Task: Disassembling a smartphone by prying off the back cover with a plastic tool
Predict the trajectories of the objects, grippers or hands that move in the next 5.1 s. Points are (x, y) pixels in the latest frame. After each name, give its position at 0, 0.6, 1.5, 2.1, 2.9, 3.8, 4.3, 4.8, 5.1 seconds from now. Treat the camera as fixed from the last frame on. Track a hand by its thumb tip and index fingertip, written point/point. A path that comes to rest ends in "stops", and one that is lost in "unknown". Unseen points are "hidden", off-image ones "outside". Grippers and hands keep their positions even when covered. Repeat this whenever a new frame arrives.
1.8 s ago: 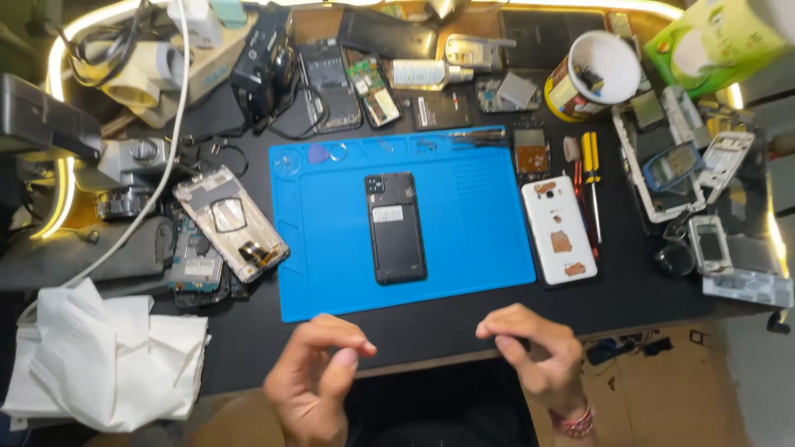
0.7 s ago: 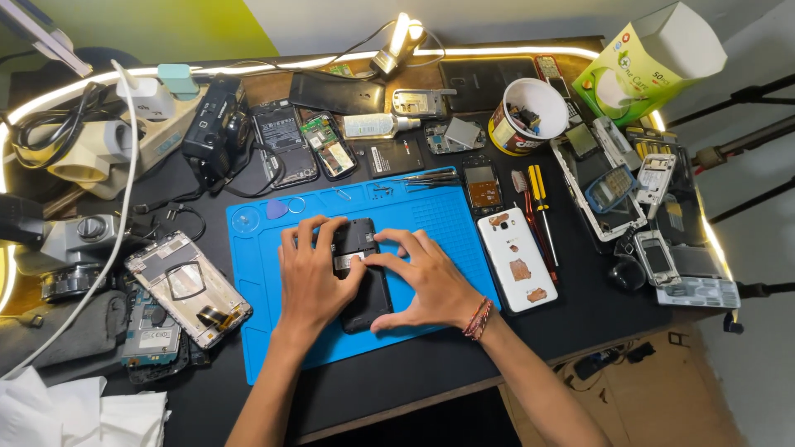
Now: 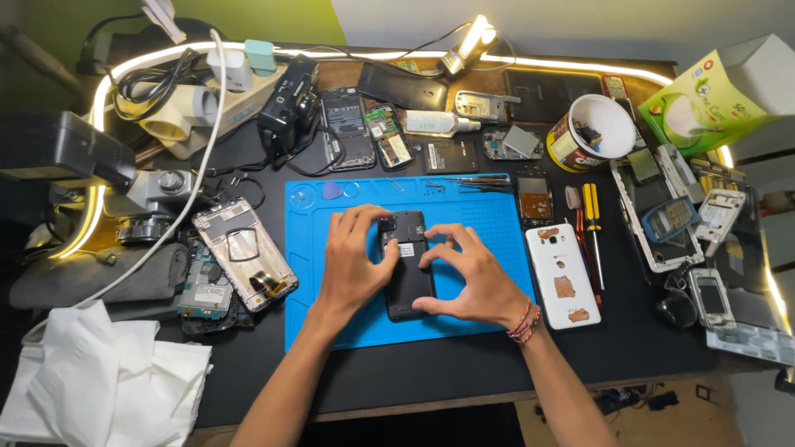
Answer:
black smartphone: (407, 266) (401, 279) (401, 279) (401, 279) (414, 268) (437, 271) (430, 252) (425, 241) (416, 233)
blue plastic pry pick: (332, 191) (326, 190) (329, 195) (406, 249) (447, 279) hidden hidden hidden hidden
left hand: (389, 243)/(387, 217) (331, 215)/(329, 213) (335, 216)/(334, 216) (355, 231)/(354, 230) (436, 273)/(384, 218) (461, 282)/(417, 230) (448, 246)/(414, 208) (418, 248)/(400, 201) (405, 246)/(392, 198)
right hand: (415, 298)/(424, 267) (329, 210)/(332, 193) (325, 195)/(327, 186) (417, 240)/(410, 246) (449, 286)/(458, 278) (473, 262)/(463, 258) (461, 272)/(456, 265) (455, 261)/(453, 257) (448, 249)/(444, 247)

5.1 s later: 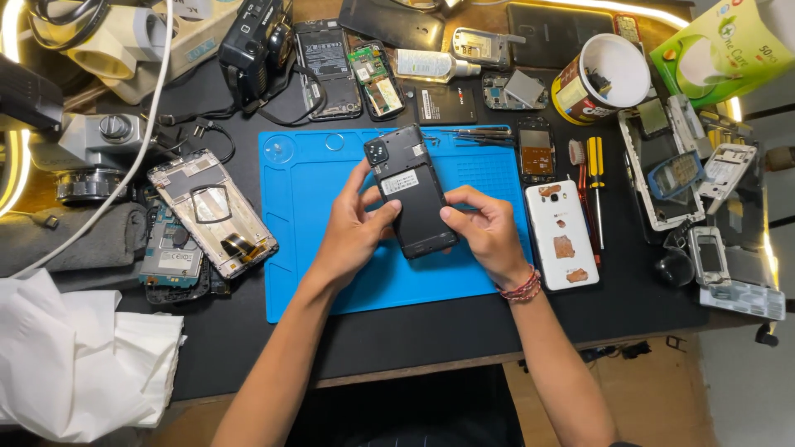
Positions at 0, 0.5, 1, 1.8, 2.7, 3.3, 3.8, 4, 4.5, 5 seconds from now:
black smartphone: (411, 191) (409, 193) (398, 207) (395, 215) stops
left hand: (398, 206)/(382, 152) (399, 204)/(380, 155) (387, 207)/(361, 167) (356, 250)/(357, 255) (352, 232)/(354, 201) (348, 226)/(349, 200) (346, 226)/(345, 206) (345, 228)/(345, 205) (345, 232)/(344, 209) (350, 237)/(347, 216)
right hand: (445, 209)/(440, 207) (447, 225)/(439, 207) (437, 227)/(433, 206) (300, 244)/(275, 216) unknown

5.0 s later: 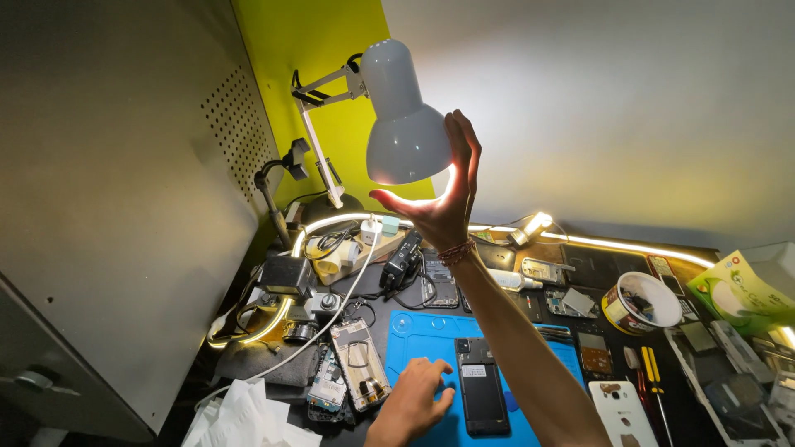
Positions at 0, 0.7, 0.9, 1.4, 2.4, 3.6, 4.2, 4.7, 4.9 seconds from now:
black smartphone: (481, 385) (481, 385) (481, 385) (481, 385) (501, 386) (502, 384) (497, 387) (489, 366) (485, 359)
blue plastic pry pick: (511, 401) (511, 401) (511, 401) (511, 401) (522, 371) (536, 375) (529, 390) (546, 368) (524, 378)
white swing-arm desk lamp: (405, 128) (424, 179) (424, 179) hidden hidden hidden hidden hidden hidden
left hand: (453, 390)/(451, 375) (453, 390)/(453, 376) (455, 389)/(454, 373) (470, 373)/(460, 341) (499, 370)/(489, 333) (504, 356)/(511, 347) (505, 362)/(516, 360) (489, 348)/(493, 337) (486, 345)/(477, 334)
right hand: (375, 191)/(453, 120) (472, 252)/(511, 203) (486, 297)/(500, 264) (517, 402)/(516, 382) (517, 374)/(520, 375) (532, 370)/(536, 380) (525, 387)/(525, 385) (544, 369)/(539, 356) (527, 378)/(523, 365)

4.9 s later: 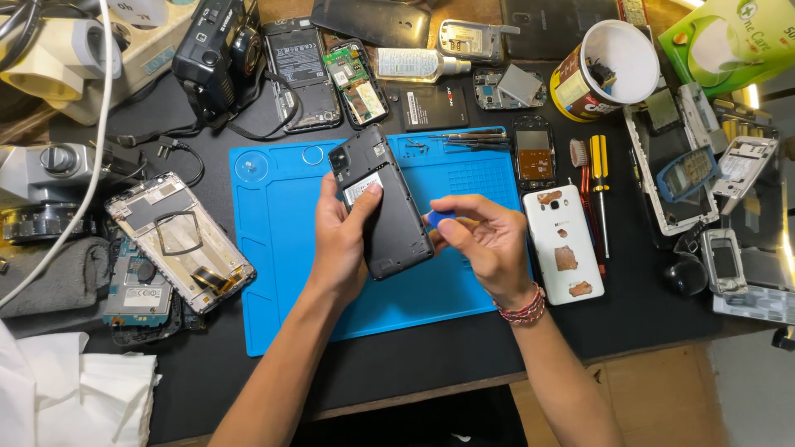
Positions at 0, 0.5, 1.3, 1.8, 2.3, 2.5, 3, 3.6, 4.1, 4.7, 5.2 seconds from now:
blue plastic pry pick: (440, 219) (444, 219) (450, 219) (421, 256) (426, 249) (428, 246) (443, 231) (443, 229) (440, 222) (441, 221) (434, 222)
left hand: (377, 184)/(364, 168) (380, 185)/(356, 169) (366, 183)/(365, 174) (367, 178)/(364, 177) (398, 190)/(376, 182) (400, 192)/(376, 183) (420, 198)/(375, 183) (422, 197)/(376, 185) (421, 197)/(375, 183) (423, 201)/(375, 186) (395, 186)/(370, 177)
right hand: (443, 224)/(437, 203) (433, 237)/(422, 230) (441, 222)/(440, 183) (416, 258)/(415, 266) (424, 245)/(423, 266) (428, 244)/(427, 265) (439, 228)/(438, 249) (437, 227)/(436, 245) (432, 221)/(428, 240) stops

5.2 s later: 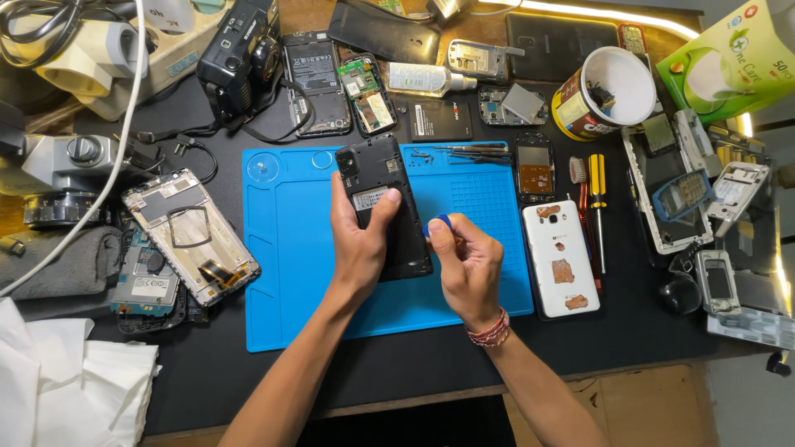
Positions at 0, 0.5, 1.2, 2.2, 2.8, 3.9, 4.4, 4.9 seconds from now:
black smartphone: (385, 207) (391, 215) (398, 227) (417, 243) (416, 249) (387, 240) (391, 237) (392, 235)
blue plastic pry pick: (437, 225) (439, 241) (425, 250) (457, 242) (457, 245) (434, 183) (421, 191) (433, 186)
left hand: (402, 187)/(378, 179) (380, 175)/(387, 183) (384, 187)/(403, 204) (424, 209)/(439, 211) (422, 214)/(453, 201) (412, 208)/(405, 152) (423, 211)/(405, 158) (425, 214)/(394, 162)
right hand: (437, 222)/(429, 246) (433, 231)/(438, 269) (432, 243)/(419, 272) (455, 241)/(449, 243) (456, 245)/(448, 244) (427, 184)/(427, 189) (422, 185)/(423, 206) (424, 181)/(423, 205)

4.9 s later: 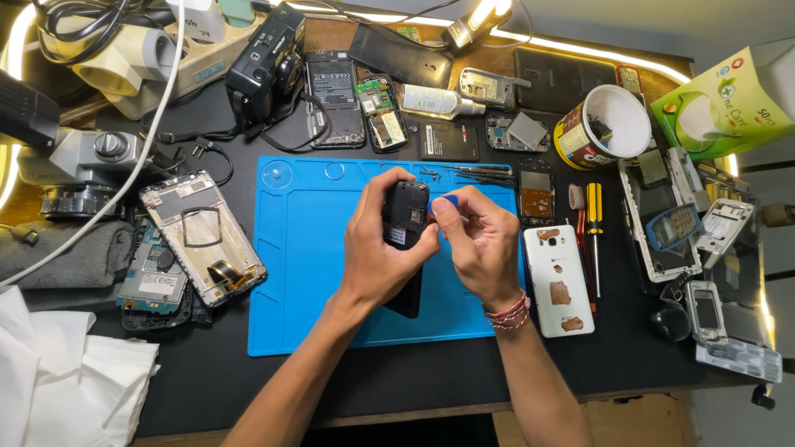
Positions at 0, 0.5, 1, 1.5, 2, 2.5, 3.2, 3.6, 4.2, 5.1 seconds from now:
black smartphone: (405, 246) (404, 245) (410, 245) (411, 247) (408, 248) (423, 260) (417, 257) (420, 252) (418, 252) (426, 260)
blue plastic pry pick: (447, 201) (445, 201) (450, 199) (447, 193) (458, 200) (481, 197) (472, 214) (476, 206) (473, 205) hidden
left hand: (437, 227)/(411, 177) (435, 226)/(409, 176) (437, 227)/(411, 176) (437, 233)/(415, 181) (434, 235)/(416, 181) (453, 247)/(441, 201) (447, 241)/(431, 198) (446, 240)/(438, 195) (444, 242)/(436, 194) (451, 263)/(456, 215)
right hand: (439, 196)/(436, 218) (438, 197)/(433, 217) (442, 194)/(436, 216) (439, 191)/(433, 214) (447, 194)/(439, 219) (477, 188)/(466, 220) (460, 205)/(459, 238) (465, 203)/(464, 235) (462, 198)/(458, 230) (463, 215)/(472, 246)

